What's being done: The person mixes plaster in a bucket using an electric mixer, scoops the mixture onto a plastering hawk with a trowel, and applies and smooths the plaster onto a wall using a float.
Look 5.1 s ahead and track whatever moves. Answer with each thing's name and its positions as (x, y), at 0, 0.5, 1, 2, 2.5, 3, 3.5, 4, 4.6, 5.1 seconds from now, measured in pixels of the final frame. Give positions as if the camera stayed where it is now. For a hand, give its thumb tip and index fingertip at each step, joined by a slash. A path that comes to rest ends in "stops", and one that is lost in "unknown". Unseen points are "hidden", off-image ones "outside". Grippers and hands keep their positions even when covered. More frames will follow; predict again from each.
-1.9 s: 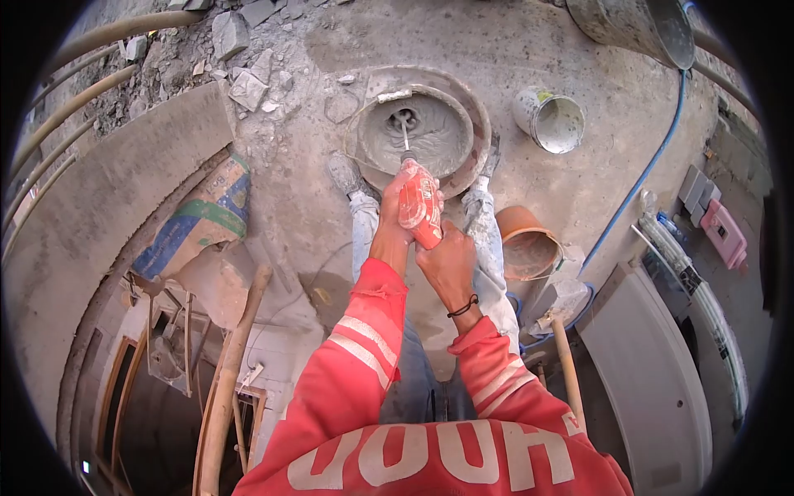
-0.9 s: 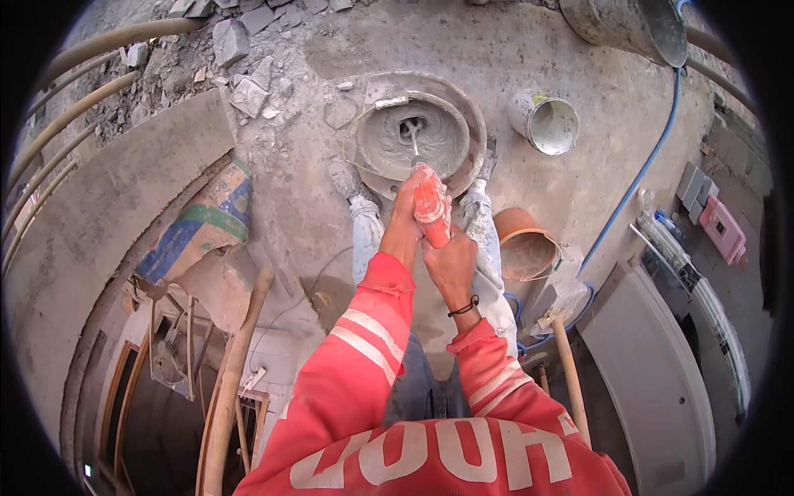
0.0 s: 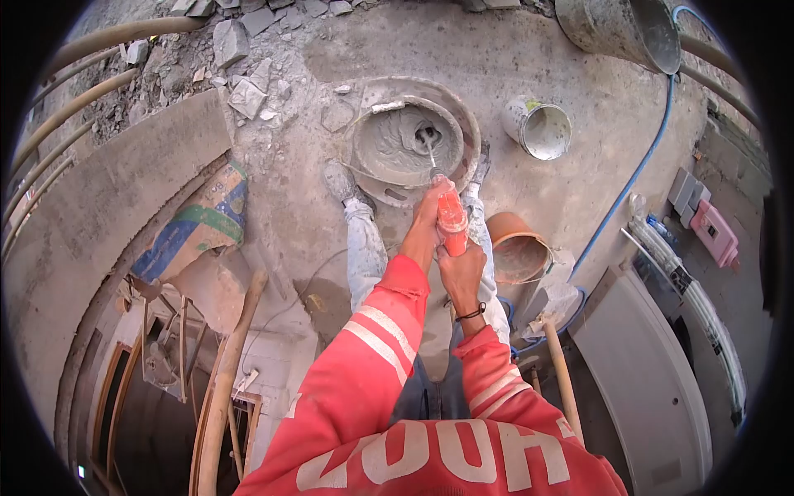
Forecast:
red electric mixer: (449, 207) (433, 217) (422, 209) (424, 195) (402, 200) (428, 197) (442, 212) (420, 229) (416, 223) (434, 214)
left hand: (446, 180)/(449, 190) (434, 192)/(441, 201) (421, 180)/(429, 192) (419, 164)/(427, 177) (398, 174)/(407, 185) (423, 166)/(431, 177) (442, 187)/(448, 195) (422, 203)/(429, 212) (413, 196)/(422, 205) (430, 187)/(437, 198)
right hand: (442, 246)/(451, 243) (431, 255)/(441, 252) (423, 247)/(433, 245) (422, 232)/(433, 229) (403, 242)/(413, 235) (427, 234)/(437, 230) (437, 250)/(445, 245) (416, 266)/(427, 262) (415, 260)/(424, 256) (430, 253)/(439, 248)

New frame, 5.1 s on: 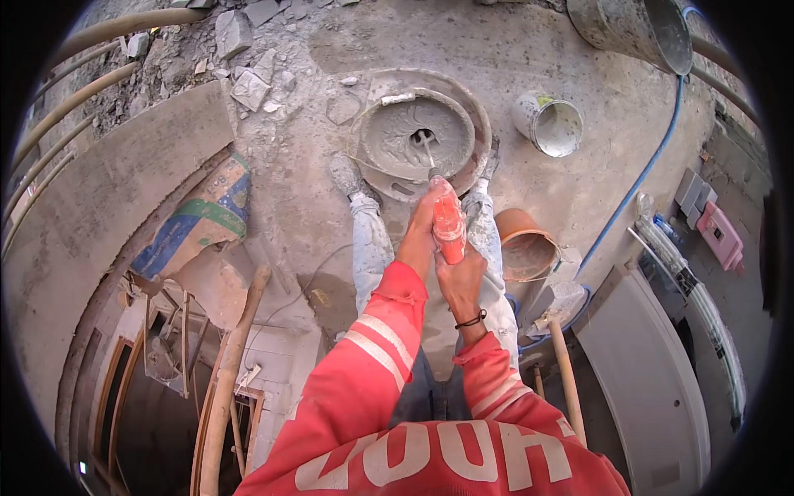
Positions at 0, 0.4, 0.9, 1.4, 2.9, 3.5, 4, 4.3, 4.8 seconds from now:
red electric mixer: (445, 211) (430, 204) (427, 223) (426, 288) (280, 123) (307, 108) (313, 117) stops
grey bucket of plaster: (418, 136) (418, 136) (418, 136) (418, 136) (418, 136) (424, 136) (457, 154) (515, 245) (498, 374)
left hand: (441, 182)/(449, 194) (428, 176)/(435, 188) (421, 199)/(433, 207) (422, 270)/(428, 268) (289, 113)/(269, 114) (316, 105)/(293, 100) (288, 293)/(269, 280) (324, 313)/(311, 284) (366, 335)/(368, 292)
right hand: (441, 252)/(450, 246) (427, 246)/(437, 241) (424, 274)/(433, 259) (417, 337)/(423, 320) (330, 159)/(352, 140) (400, 149)/(399, 172) (444, 184)/(442, 202) (530, 313)/(504, 315) (498, 438)/(479, 436)

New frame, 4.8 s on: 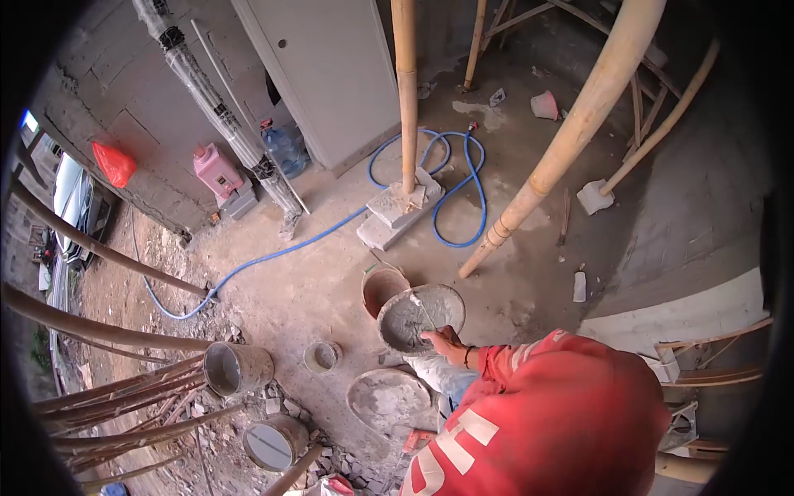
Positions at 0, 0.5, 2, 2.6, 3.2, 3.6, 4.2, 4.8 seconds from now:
grey bucket of plaster: (421, 320) (538, 335) hidden (606, 235) (575, 147) (570, 114) (546, 57) (520, 75)
right hand: (422, 336)/(436, 345) (562, 318)/(563, 332) (623, 284)/(621, 287) (616, 204)/(615, 209) (595, 129)/(596, 135) (579, 95)/(581, 99) (556, 42)/(557, 42) (528, 57)/(525, 59)

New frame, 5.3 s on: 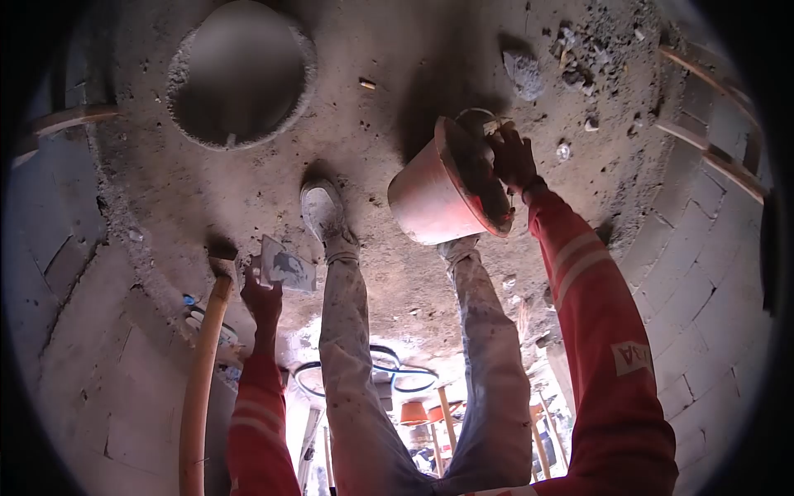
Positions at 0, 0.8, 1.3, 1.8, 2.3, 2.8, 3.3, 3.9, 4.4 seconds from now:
rectangular plastering float: (288, 265) (358, 333) (374, 356) (424, 438) hidden hidden outside hidden hidden
wooden-handled trowel: (500, 131) (545, 134) (631, 213) (687, 410) hidden hidden hidden hidden hidden
faded pink bucket: (449, 184) (445, 181) (529, 174) (580, 158) stops
left hand: (275, 281)/(256, 264) (358, 389)/(338, 383) (377, 412)/(365, 412) outside unknown
right hand: (490, 155)/(489, 139) (531, 165)/(530, 155) (589, 241)/(582, 224) (583, 360)/(580, 351) outside unknown

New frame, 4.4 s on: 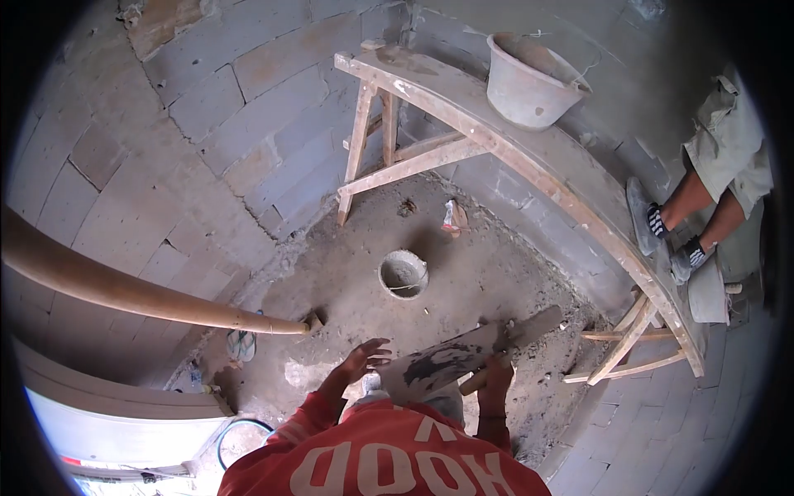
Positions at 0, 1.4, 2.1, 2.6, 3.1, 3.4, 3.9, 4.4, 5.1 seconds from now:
grey bucket of plaster: (403, 274) (403, 274) (421, 254) (471, 225) (482, 207) (479, 209) (470, 196) (466, 205) (466, 206)
rectangular plastering float: (443, 363) (447, 313) (458, 314) (470, 300) (478, 286) (480, 253) (475, 209) (488, 225) (456, 221)
wooden-handled trowel: (521, 337) (393, 292) (415, 244) (455, 212) (489, 193) (488, 198) (479, 181) (490, 193) (466, 207)
left hand: (381, 345)/(391, 345) (438, 315)/(442, 315) (449, 314)/(456, 317) (462, 296)/(466, 302) (472, 286)/(476, 289) (476, 253)/(478, 257) (475, 209)/(477, 211) (487, 225)/(488, 228) (460, 221)/(460, 224)
right hand: (488, 360)/(491, 352) (415, 289)/(406, 284) (435, 254)/(432, 250) (469, 226)/(468, 220) (491, 207)/(493, 208) (489, 213)/(490, 212) (481, 195)/(482, 194) (491, 203)/(493, 204) (472, 212)/(473, 211)

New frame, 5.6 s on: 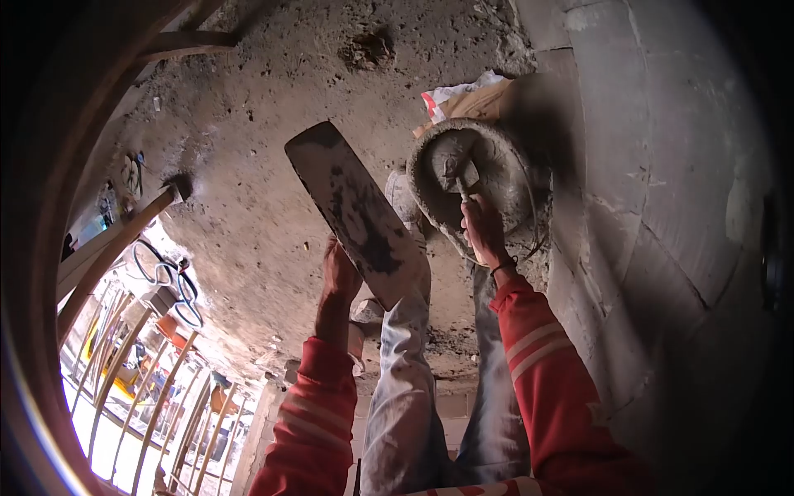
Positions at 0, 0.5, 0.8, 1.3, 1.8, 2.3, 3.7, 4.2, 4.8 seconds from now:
grey bucket of plaster: (471, 186) (471, 186) (471, 186) (471, 186) (471, 186) (471, 186) (471, 186) (499, 198) (541, 295)
rectangular plastering float: (356, 213) (350, 211) (378, 200) (459, 223) (381, 196) (370, 207) (373, 202) (380, 223) (419, 206)
wooden-handled trowel: (460, 171) (452, 183) (474, 194) (530, 207) (506, 196) (454, 176) (487, 224) (487, 224) hidden
left hand: (343, 233)/(353, 222) (342, 229)/(351, 220) (356, 212)/(375, 209) (421, 253)/(432, 228) (347, 224)/(364, 214) (339, 231)/(357, 222) (354, 238)/(365, 223) (362, 259)/(376, 237) (402, 262)/(409, 226)
right hand: (464, 204)/(465, 210) (456, 216)/(455, 217) (482, 258)/(484, 247) (502, 253)/(510, 236) (502, 242)/(511, 234) (460, 206)/(462, 214) (529, 252)/(552, 245) (536, 261)/(541, 277) (539, 339)/(540, 338)

